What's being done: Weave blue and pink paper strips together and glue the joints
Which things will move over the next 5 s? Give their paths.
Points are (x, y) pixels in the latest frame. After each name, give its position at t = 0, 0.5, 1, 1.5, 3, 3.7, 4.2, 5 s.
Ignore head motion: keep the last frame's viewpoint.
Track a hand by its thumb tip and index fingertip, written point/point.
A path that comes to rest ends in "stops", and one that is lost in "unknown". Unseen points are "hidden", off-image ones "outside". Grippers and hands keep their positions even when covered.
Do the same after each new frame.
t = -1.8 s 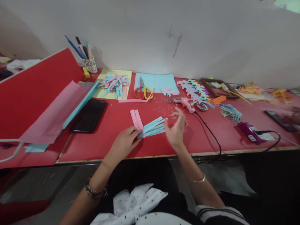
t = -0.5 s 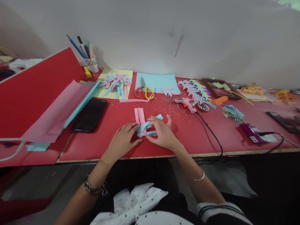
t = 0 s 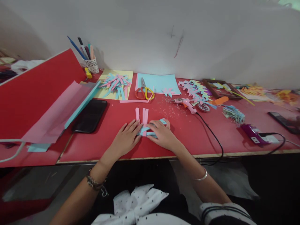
left hand: (140, 135)/(143, 125) (139, 135)/(143, 126) (139, 134)/(140, 132) (138, 134)/(138, 134) stops
right hand: (147, 134)/(144, 127) (148, 136)/(146, 127) (151, 136)/(152, 133) (155, 135)/(153, 137) (154, 138)/(154, 138) (163, 135)/(161, 135) (147, 134)/(147, 137) (146, 132)/(147, 135)

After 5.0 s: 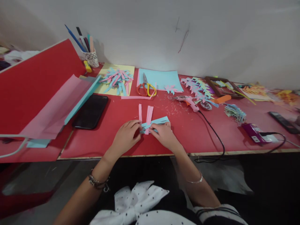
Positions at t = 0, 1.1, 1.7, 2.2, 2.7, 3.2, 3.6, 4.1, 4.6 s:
pink paper strips: (147, 116) (146, 116) (143, 115) stops
right hand: (149, 130)/(149, 133) (145, 133)/(148, 127) (146, 133)/(145, 127) (148, 134)/(145, 128) (148, 133)/(145, 127) (148, 134)/(144, 127) (147, 134)/(142, 128) stops

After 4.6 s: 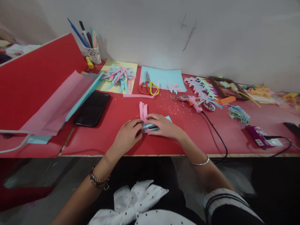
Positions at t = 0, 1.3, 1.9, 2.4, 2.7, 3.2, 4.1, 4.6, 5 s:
right hand: (146, 133)/(143, 127) (148, 117)/(142, 117) (145, 112)/(142, 110) (146, 105)/(144, 97) (144, 106)/(142, 103) (149, 126)/(148, 126) (150, 125)/(151, 129) (153, 125)/(151, 128) (154, 125)/(152, 128)

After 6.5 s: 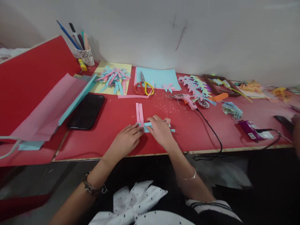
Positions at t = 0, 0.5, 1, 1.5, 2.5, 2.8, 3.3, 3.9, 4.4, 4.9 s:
blue paper strips: (150, 126) (149, 128) (152, 128) (152, 127) (157, 127) (158, 126) (155, 127) (154, 127) (155, 127) (156, 127)
right hand: (148, 125)/(147, 124) (146, 120)/(147, 124) (146, 120)/(146, 123) (147, 122)/(147, 125) (175, 117)/(170, 116) (146, 132)/(141, 125) (156, 139)/(158, 126) (154, 130)/(154, 129) (161, 128)/(160, 133) (166, 129)/(165, 117)

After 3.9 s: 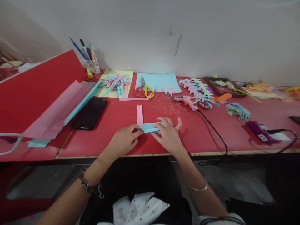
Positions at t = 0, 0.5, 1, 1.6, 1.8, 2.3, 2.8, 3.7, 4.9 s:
left hand: (134, 136)/(142, 133) (135, 136)/(142, 133) (135, 136)/(142, 133) (135, 136)/(142, 130) (136, 136)/(142, 131) (140, 135)/(142, 132) (140, 125)/(143, 120) (142, 127)/(140, 121) (141, 120)/(135, 128)
right hand: (153, 131)/(153, 130) (160, 128)/(160, 133) (165, 129)/(163, 118) (149, 142)/(156, 127) (149, 142)/(156, 127) (159, 127)/(158, 119) (161, 123)/(158, 123) (151, 116)/(148, 117) (158, 128)/(157, 125)

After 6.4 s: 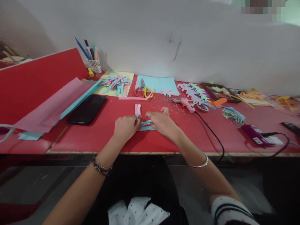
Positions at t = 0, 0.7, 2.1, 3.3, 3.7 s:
blue paper strips: (148, 126) (148, 123) (153, 121) stops
left hand: (139, 117)/(134, 124) (143, 123)/(136, 124) (146, 128)/(141, 120) (139, 129)/(140, 121) (140, 128)/(140, 120)
right hand: (153, 121)/(147, 120) (145, 119)/(137, 117) (151, 122)/(147, 118) (152, 125)/(148, 122) (153, 125)/(147, 120)

